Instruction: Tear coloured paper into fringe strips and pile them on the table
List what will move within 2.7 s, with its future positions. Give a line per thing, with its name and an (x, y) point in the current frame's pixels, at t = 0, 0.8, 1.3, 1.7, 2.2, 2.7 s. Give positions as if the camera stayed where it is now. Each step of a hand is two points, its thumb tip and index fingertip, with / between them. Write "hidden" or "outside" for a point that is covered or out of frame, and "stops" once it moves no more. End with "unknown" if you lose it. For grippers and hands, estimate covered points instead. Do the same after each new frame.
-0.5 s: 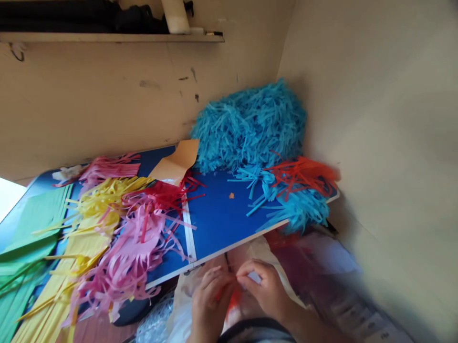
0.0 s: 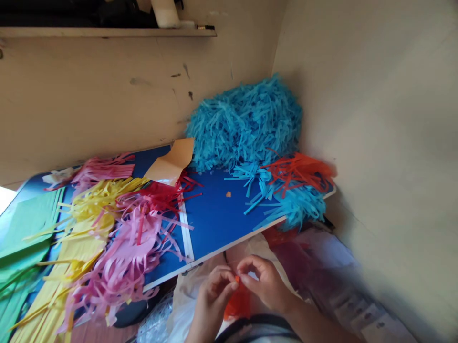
orange paper tassel: (237, 301) hidden hidden (250, 296) (240, 289) (242, 293)
small white stick: hidden hidden (265, 266) (289, 267) (268, 249) (253, 270)
right hand: (242, 278)/(238, 273) (264, 239)/(260, 237) (265, 269)/(261, 263) (290, 267)/(278, 261) (273, 258)/(271, 254) (255, 274)/(255, 269)

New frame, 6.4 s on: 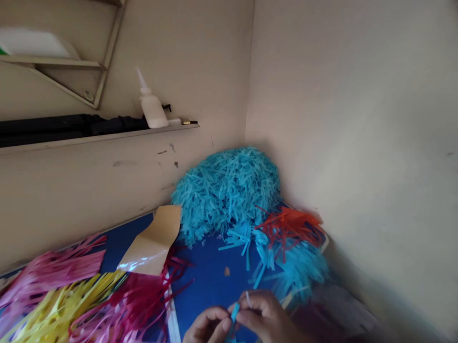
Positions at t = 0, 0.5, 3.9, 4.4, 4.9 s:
light blue paper tassel: (233, 326) (238, 341) hidden hidden hidden
brown paper sheet: (153, 241) (153, 241) (106, 244) stops
dark red fringed paper: (140, 296) (140, 296) (140, 296) (147, 280) (175, 279)
small white stick: (248, 298) (246, 291) hidden hidden (254, 273)
right hand: (233, 313)/(228, 326) (239, 306)/(233, 315) unknown

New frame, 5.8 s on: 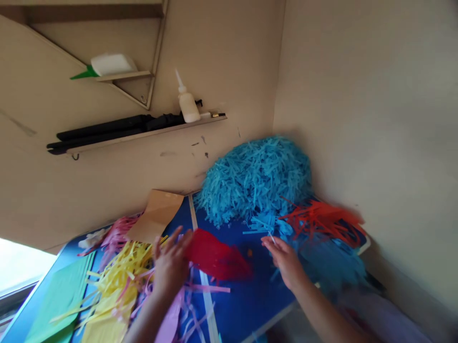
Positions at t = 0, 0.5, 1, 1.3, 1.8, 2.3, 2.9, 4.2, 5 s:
dark red fringed paper: (213, 256) (181, 266) (221, 274) (237, 282) (241, 291) (241, 293) (241, 293) (238, 289) (239, 289)
small white stick: (273, 239) hidden hidden hidden hidden (252, 277) (250, 274) hidden hidden
left hand: (180, 254)/(194, 237) (176, 271)/(184, 267) (203, 298)/(216, 277) (238, 298)/(245, 281) (231, 305)/(239, 301) (224, 289)/(225, 294) (222, 285)/(222, 295) (226, 298)/(233, 295) (225, 283)/(222, 298)
right hand: (263, 240)/(262, 241) (196, 342)/(183, 332) unknown

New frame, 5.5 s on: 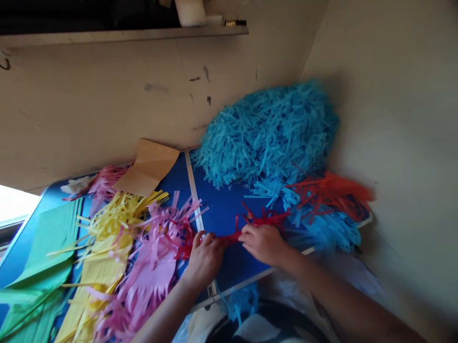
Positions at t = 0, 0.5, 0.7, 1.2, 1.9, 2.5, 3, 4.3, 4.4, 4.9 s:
dark red fringed paper: (230, 239) (230, 237) (230, 240) (230, 238) (231, 234) (231, 232) (235, 228) (232, 236) (234, 237) (236, 237)
left hand: (222, 245)/(228, 243) (222, 243)/(227, 241) (218, 248)/(226, 243) (218, 244)/(217, 247) (219, 246)/(228, 239) (225, 237)/(229, 238) (219, 237)/(224, 240) (228, 239)/(231, 244) stops
right hand: (247, 234)/(244, 233) (238, 237)/(236, 235) (240, 236)/(241, 239) (244, 230)/(246, 230) (245, 228)/(248, 229) (236, 232)/(238, 233) (263, 214)/(255, 210) (241, 235)/(234, 232) (239, 237)/(235, 235) (250, 231)/(249, 232)

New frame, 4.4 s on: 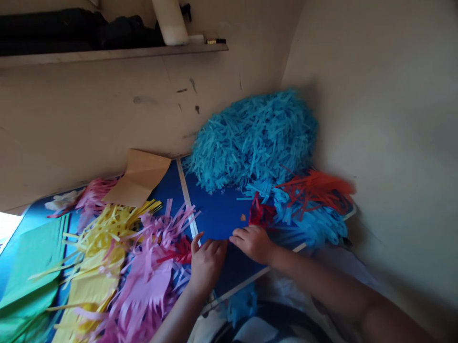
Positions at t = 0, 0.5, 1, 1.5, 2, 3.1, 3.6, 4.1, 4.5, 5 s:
dark red fringed paper: (229, 240) (231, 240) (232, 241) (232, 241) (230, 236) (234, 285) (216, 290) (218, 272) (229, 280) (237, 287)
left hand: (223, 244)/(228, 245) (220, 251)/(226, 246) (218, 248)/(218, 248) (220, 244)/(222, 245) (226, 243)/(228, 248) (228, 261)/(234, 258) (210, 257)/(212, 261) (213, 247)/(214, 249) (228, 247)/(229, 249) (230, 255)/(231, 256)
right hand: (234, 240)/(230, 239) (245, 233)/(243, 235) (248, 234)/(248, 235) (248, 230)/(249, 233) (237, 241)/(237, 244) (227, 257)/(229, 257) (220, 195)/(219, 193) (229, 207)/(225, 206) (233, 246)/(230, 241) (236, 253)/(235, 246)

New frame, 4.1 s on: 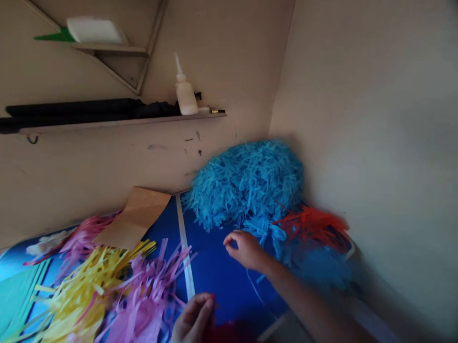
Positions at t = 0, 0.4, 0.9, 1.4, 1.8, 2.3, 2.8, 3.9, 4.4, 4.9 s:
dark red fringed paper: (217, 330) (230, 340) outside outside outside outside outside outside outside outside
left hand: (213, 295)/(213, 298) (228, 294)/(229, 297) (230, 305)/(231, 307) (227, 313)/(228, 314) (231, 316)/(232, 324) (231, 316)/(231, 312) (231, 311)/(233, 325) (243, 313)/(241, 311) (234, 304)/(232, 308) (235, 310)/(230, 308)
right hand: (229, 245)/(224, 244) (233, 293)/(230, 287) (236, 303)/(235, 293) (238, 310)/(237, 305) (239, 304)/(239, 312) (237, 304)/(237, 314) (237, 313)/(235, 320) unknown

